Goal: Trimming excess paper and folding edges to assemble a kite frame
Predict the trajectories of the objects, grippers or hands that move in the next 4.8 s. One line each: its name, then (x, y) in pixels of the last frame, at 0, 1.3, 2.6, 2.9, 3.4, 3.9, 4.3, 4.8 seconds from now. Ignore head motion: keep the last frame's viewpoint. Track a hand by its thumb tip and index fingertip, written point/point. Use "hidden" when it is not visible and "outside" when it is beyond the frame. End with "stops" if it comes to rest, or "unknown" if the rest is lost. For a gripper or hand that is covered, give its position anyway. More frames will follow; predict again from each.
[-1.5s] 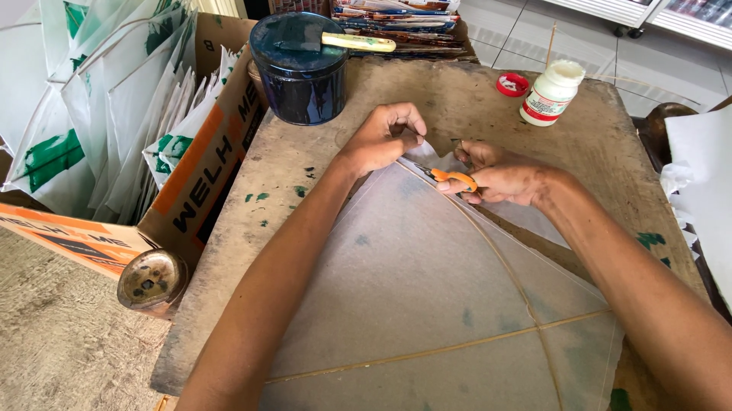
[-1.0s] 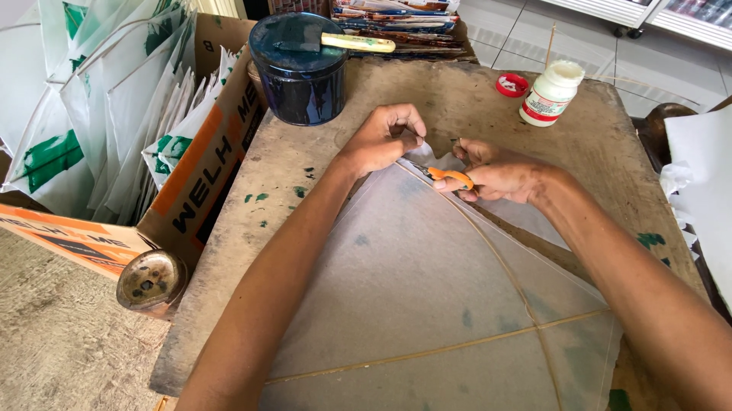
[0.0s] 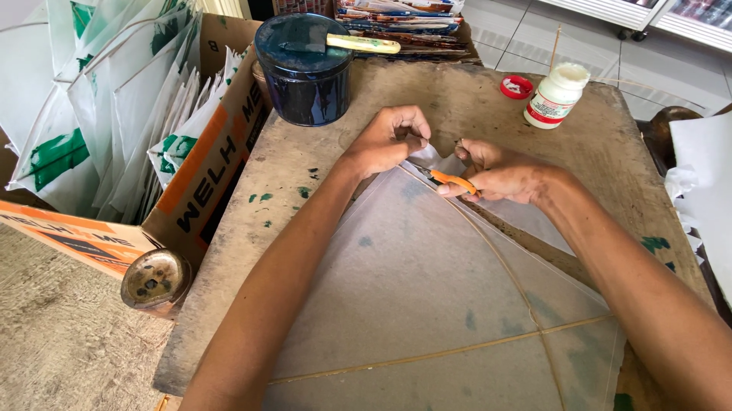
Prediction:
orange-handled scissors: (441, 178) (440, 171) (519, 198) (518, 199) (533, 176) (550, 161) (555, 161) (560, 156)
translucent paper kite with bamboo frame: (432, 321) (422, 333) stops
strip of white excess paper: (511, 212) (503, 205) (485, 164) (478, 153) (472, 151) (497, 179) (516, 170) (516, 162)
left hand: (425, 142)/(431, 134) (417, 122)/(422, 115) (416, 137)/(420, 126) (423, 136)/(418, 127) (420, 123)/(439, 122) (482, 155)/(509, 111) (493, 130)/(502, 123) (497, 146)/(508, 149)
right hand: (438, 190)/(456, 162) (433, 185)/(448, 159) (521, 230)/(522, 185) (521, 230)/(525, 184) (524, 202)/(525, 162) (528, 194)/(534, 156) (529, 196)/(540, 153) (533, 185)/(558, 145)

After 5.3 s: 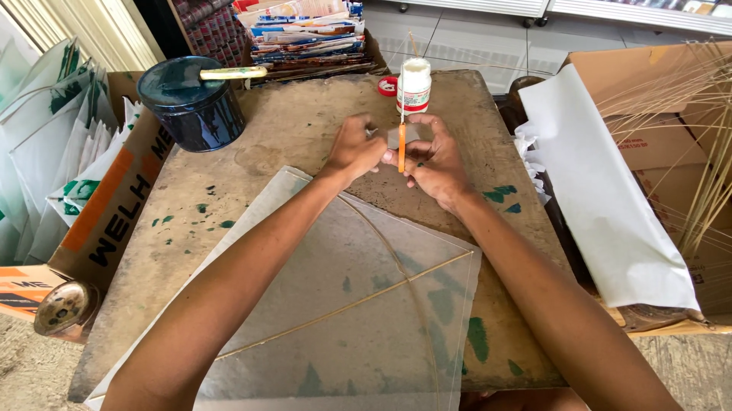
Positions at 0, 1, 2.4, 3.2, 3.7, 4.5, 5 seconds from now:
orange-handled scissors: (401, 130) (452, 111) (516, 115) (534, 106) (508, 115) (450, 122) (454, 124)
translucent paper kite with bamboo frame: (326, 311) (326, 311) (326, 311) (326, 311) (326, 311) (327, 291) (326, 299)
left hand: (383, 141)/(388, 139) (436, 106)/(437, 111) (511, 134)/(513, 127) (513, 129)/(517, 133) (465, 129)/(465, 126) (364, 200)/(377, 199) (370, 198)/(375, 202)
right hand: (383, 156)/(407, 121) (446, 144)/(473, 107) (525, 139)/(553, 118) (526, 131)/(556, 108) (502, 137)/(516, 122) (437, 135)/(460, 119) (384, 187)/(391, 165)

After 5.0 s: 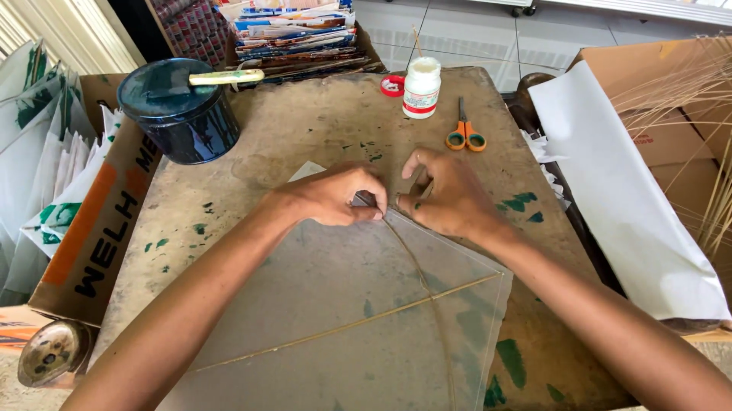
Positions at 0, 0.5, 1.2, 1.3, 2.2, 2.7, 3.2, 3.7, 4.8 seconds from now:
translucent paper kite with bamboo frame: (337, 322) (332, 312) (339, 292) (343, 288) (349, 262) (344, 265) (340, 265) (337, 268) (335, 270)
left hand: (383, 214)/(387, 218) (373, 196)/(373, 199) (339, 190)/(341, 184) (335, 187)/(336, 184) (306, 178)/(302, 172) (313, 174)/(314, 167) (327, 179)/(330, 167) (421, 215)/(431, 182) (482, 280)/(486, 203)
right hand: (397, 202)/(403, 177) (392, 216)/(396, 193) (363, 193)/(359, 177) (357, 190)/(350, 172) (361, 166)/(355, 144) (353, 169)/(353, 147) (382, 173)/(376, 150) (453, 189)/(443, 163) (515, 243)/(509, 193)

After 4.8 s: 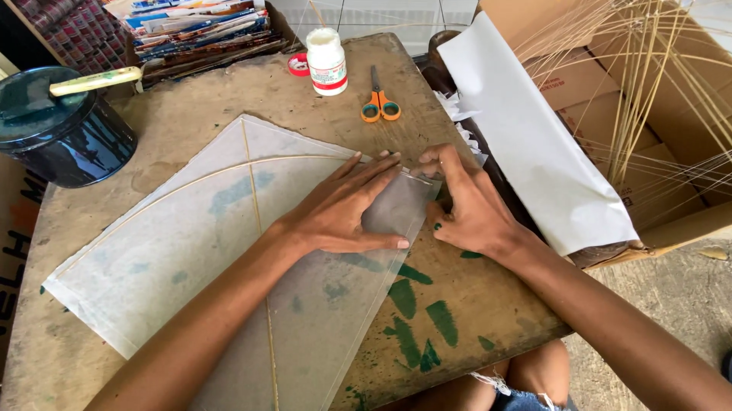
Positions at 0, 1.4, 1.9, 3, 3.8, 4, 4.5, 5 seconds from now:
left hand: (406, 248)/(402, 170) (404, 251)/(398, 174) (404, 246)/(401, 174) (403, 248)/(405, 174) (405, 248)/(422, 189) (403, 247)/(420, 189) (407, 245)/(424, 193) (370, 214)/(361, 156)
right hand: (434, 205)/(419, 156) (439, 206)/(415, 163) (444, 201)/(418, 161) (437, 201)/(431, 160) (436, 203)/(422, 164) (437, 205)/(425, 163) (440, 200)/(435, 157) (431, 204)/(426, 166)

